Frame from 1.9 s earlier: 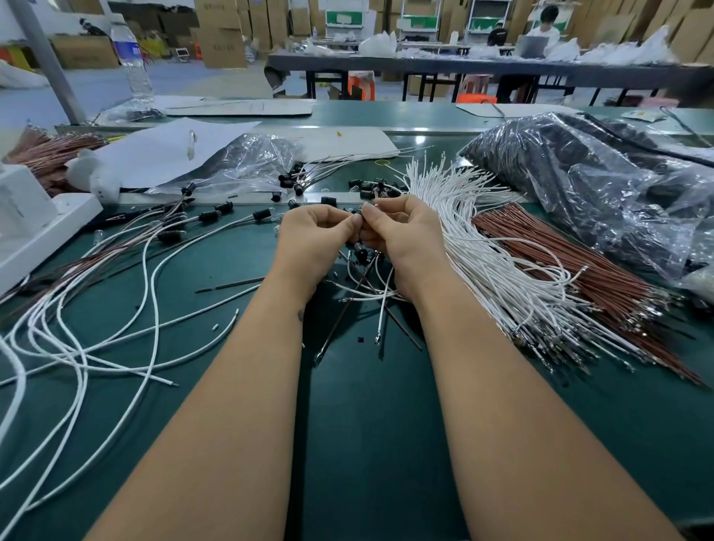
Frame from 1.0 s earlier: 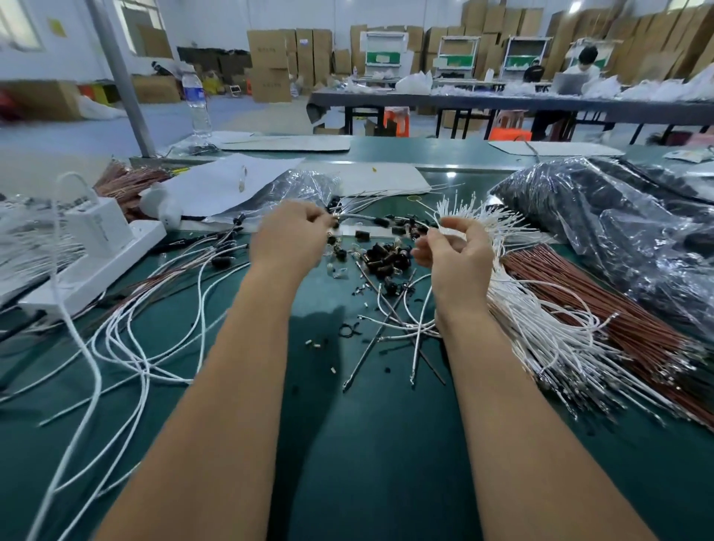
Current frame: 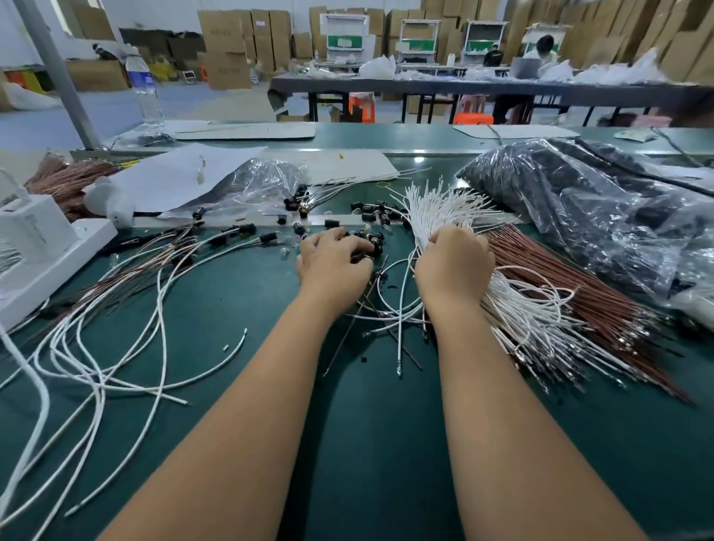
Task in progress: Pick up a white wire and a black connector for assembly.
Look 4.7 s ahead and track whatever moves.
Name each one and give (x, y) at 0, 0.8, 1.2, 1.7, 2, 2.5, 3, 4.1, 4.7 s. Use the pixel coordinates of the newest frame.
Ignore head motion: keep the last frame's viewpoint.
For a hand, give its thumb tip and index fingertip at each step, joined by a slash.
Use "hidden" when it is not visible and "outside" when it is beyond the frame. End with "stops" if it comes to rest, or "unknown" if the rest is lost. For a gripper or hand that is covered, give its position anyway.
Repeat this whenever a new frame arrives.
white wire: hidden (432, 196) (485, 324) (511, 354) (526, 366) (544, 373) (540, 371) (541, 369) (196, 266)
black cylindrical connector: hidden hidden hidden hidden hidden hidden (337, 234) (358, 239) (389, 233)
left hand: (363, 258)/(375, 244) (340, 222)/(350, 229) (353, 238)/(362, 242) (340, 238)/(345, 243) (336, 230)/(337, 235) (367, 270)/(369, 261) (335, 240)/(339, 222) (352, 238)/(344, 230) (256, 227)/(253, 215)
right hand: (442, 244)/(436, 244) (468, 201)/(458, 197) (383, 237)/(365, 227) (374, 230)/(370, 231) (374, 233)/(367, 237) (396, 228)/(385, 227) (388, 233)/(377, 233) (362, 245)/(355, 226) (405, 238)/(396, 231)

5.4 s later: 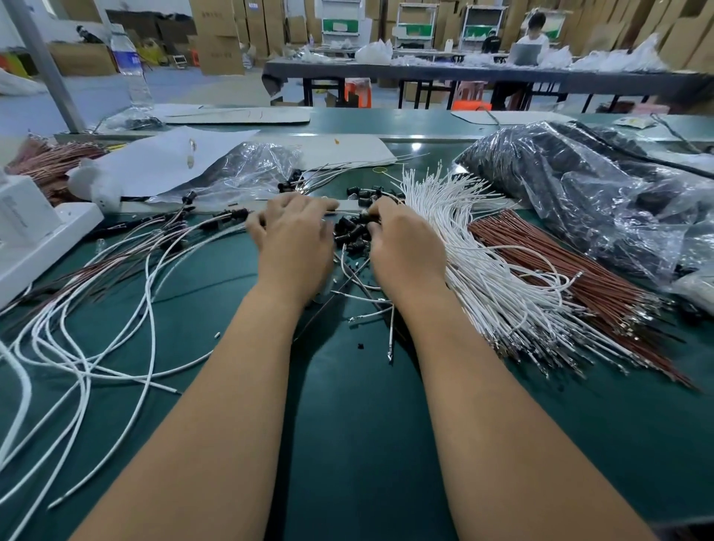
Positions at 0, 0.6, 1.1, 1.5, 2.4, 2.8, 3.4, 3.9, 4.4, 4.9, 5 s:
white wire: (218, 236) (215, 261) (212, 264) (214, 263) (213, 265) (215, 266) (215, 266) (215, 266) (216, 269) (240, 272) (242, 270)
black cylindrical connector: (367, 218) (365, 218) (342, 209) (346, 209) (344, 214) (348, 215) (352, 219) (355, 214) (358, 220) (400, 230) (404, 234)
left hand: (323, 215)/(332, 202) (293, 218)/(300, 211) (327, 210)/(332, 212) (333, 211)/(338, 209) (331, 213)/(339, 211) (332, 217)/(340, 216) (337, 219)/(344, 219) (346, 214)/(347, 215) (345, 222)/(360, 210) (387, 230)/(391, 228) (391, 235)/(396, 234)
right hand: (379, 219)/(373, 211) (379, 219)/(372, 216) (365, 210)/(362, 201) (370, 204)/(368, 204) (373, 205)/(365, 210) (374, 204)/(369, 208) (371, 209)/(367, 212) (380, 205)/(367, 205) (366, 211)/(361, 212) (423, 178)/(412, 186) (441, 172)/(428, 178)

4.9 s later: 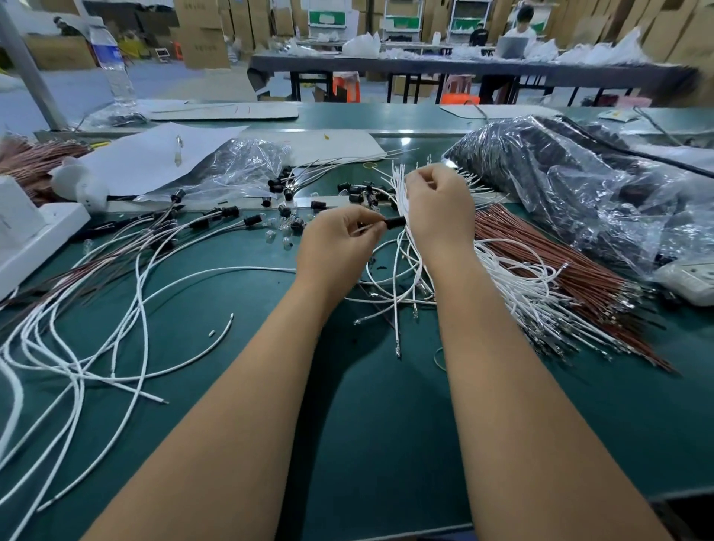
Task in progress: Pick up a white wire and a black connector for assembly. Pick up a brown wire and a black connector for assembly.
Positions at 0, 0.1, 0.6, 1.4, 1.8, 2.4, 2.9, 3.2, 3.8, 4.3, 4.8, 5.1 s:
white wire: (234, 268) (237, 266) (242, 268) (246, 267) (222, 265) (203, 263) (201, 265) (203, 264) (182, 247) (199, 252) (205, 259) (207, 260)
black cylindrical connector: (394, 223) (398, 227) (400, 244) (404, 241) (363, 206) (342, 216) (350, 221) (354, 223) (377, 197) (359, 207) (340, 207) (346, 210)
brown wire: hidden hidden hidden (567, 269) (484, 256) (484, 254) (481, 254) (471, 252) (324, 196) (310, 209) (230, 266) (234, 267)
left hand: (381, 224)/(385, 222) (385, 228)/(389, 227) (385, 238)/(391, 238) (390, 236)/(397, 239) (352, 208)/(360, 206) (332, 216)/(335, 215) (340, 218)/(342, 218) (343, 222)/(345, 223) (274, 210)/(282, 206) (304, 207)/(307, 201) (327, 209)/(330, 211) (335, 213)/(336, 215)
right hand: (415, 171)/(405, 179) (434, 166)/(420, 171) (500, 234)/(504, 224) (504, 176)/(488, 172) (395, 183)/(385, 175) (391, 212)/(378, 208) (385, 215)/(368, 213) (383, 220)/(359, 201) (382, 195)/(384, 193) (363, 207)/(361, 203) (367, 207)/(357, 205) (367, 202)/(363, 209)

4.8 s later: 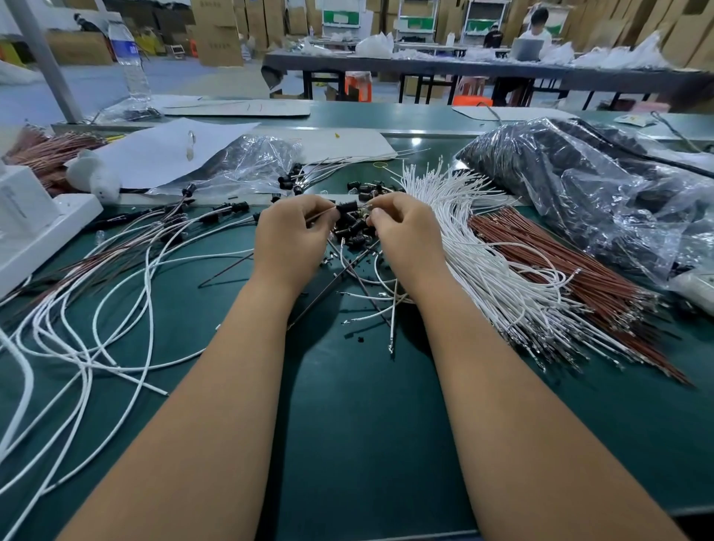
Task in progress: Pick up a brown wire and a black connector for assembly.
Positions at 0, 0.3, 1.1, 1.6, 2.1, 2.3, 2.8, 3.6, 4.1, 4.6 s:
black cylindrical connector: (347, 207) (354, 211) (357, 215) (364, 219) (360, 211) (362, 212) (362, 212) (361, 212) (336, 208) (346, 218)
brown wire: (236, 263) (240, 264) (242, 260) (248, 271) (249, 269) (250, 268) (246, 276) (229, 290) (229, 280) (232, 277)
left hand: (334, 210)/(337, 211) (342, 214)/(343, 216) (344, 221)/(348, 230) (354, 229)/(352, 236) (351, 221)/(353, 225) (353, 220)/(354, 227) (351, 219)/(356, 225) (353, 226)/(360, 223) (327, 219)/(331, 223) (334, 222)/(336, 227)
right hand: (374, 208)/(364, 206) (375, 203)/(370, 210) (383, 208)/(371, 209) (378, 205)/(375, 206) (379, 203)/(376, 202) (380, 204)/(378, 203) (375, 205)/(377, 205) (368, 210)/(371, 208) (381, 242)/(358, 227) (364, 246)/(351, 238)

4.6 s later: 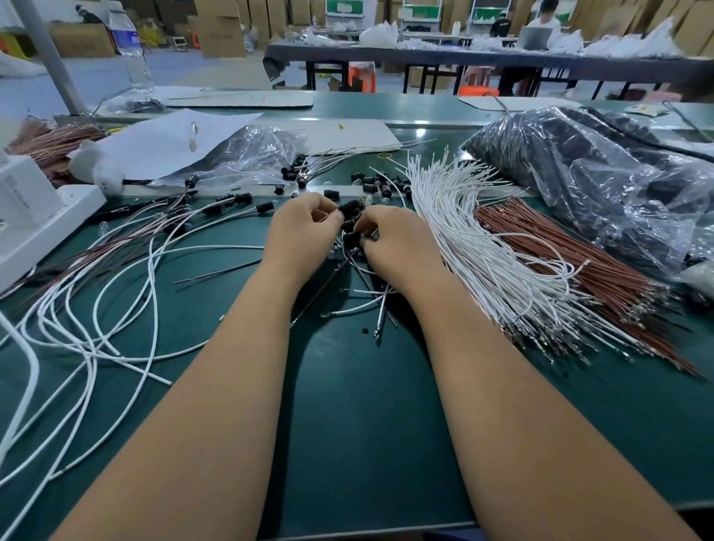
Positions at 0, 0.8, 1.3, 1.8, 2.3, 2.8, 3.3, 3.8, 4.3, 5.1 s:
black cylindrical connector: (349, 207) (353, 208) (349, 202) (354, 205) (357, 207) (355, 210) (356, 209) (353, 213) (353, 206) (323, 171)
small clear bulb: hidden (358, 235) (367, 203) (370, 202) (369, 204) (366, 208) (367, 207) (364, 212) (366, 199) (369, 203)
left hand: (338, 212)/(339, 217) (340, 212)/(347, 217) (336, 208)/(343, 211) (341, 211)/(348, 214) (344, 208)/(350, 218) (342, 208)/(346, 218) (342, 206)/(346, 217) (342, 210)/(345, 218) (338, 209)/(346, 207) (326, 172)/(328, 169)
right hand: (368, 236)/(355, 228) (374, 238)/(356, 226) (381, 196)/(364, 194) (378, 193)/(365, 193) (376, 200)/(365, 199) (373, 209)/(366, 206) (372, 203)/(367, 201) (370, 213)/(365, 211) (373, 196)/(369, 194) (369, 197)/(361, 191)

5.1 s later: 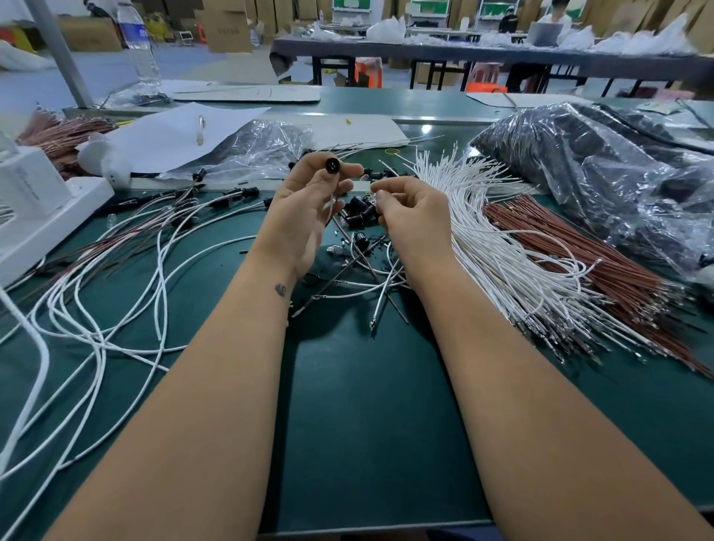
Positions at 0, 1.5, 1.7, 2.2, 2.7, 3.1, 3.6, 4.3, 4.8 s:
black cylindrical connector: (332, 166) (370, 205) (370, 205) (367, 205) (368, 206) (369, 206) (361, 201) (368, 203) (369, 210)
left hand: (335, 168)/(338, 165) (356, 204)/(359, 207) (356, 202)/(359, 208) (357, 202)/(360, 203) (356, 200)/(359, 210) (357, 201)/(361, 211) (346, 196)/(351, 209) (354, 204)/(358, 206) (358, 211)/(360, 211)
right hand: (378, 194)/(370, 187) (382, 193)/(386, 199) (382, 194)/(386, 198) (378, 195)/(385, 203) (378, 198)/(386, 205) (382, 195)/(382, 201) (399, 189)/(389, 186) (380, 189)/(380, 201) (378, 197)/(381, 208)

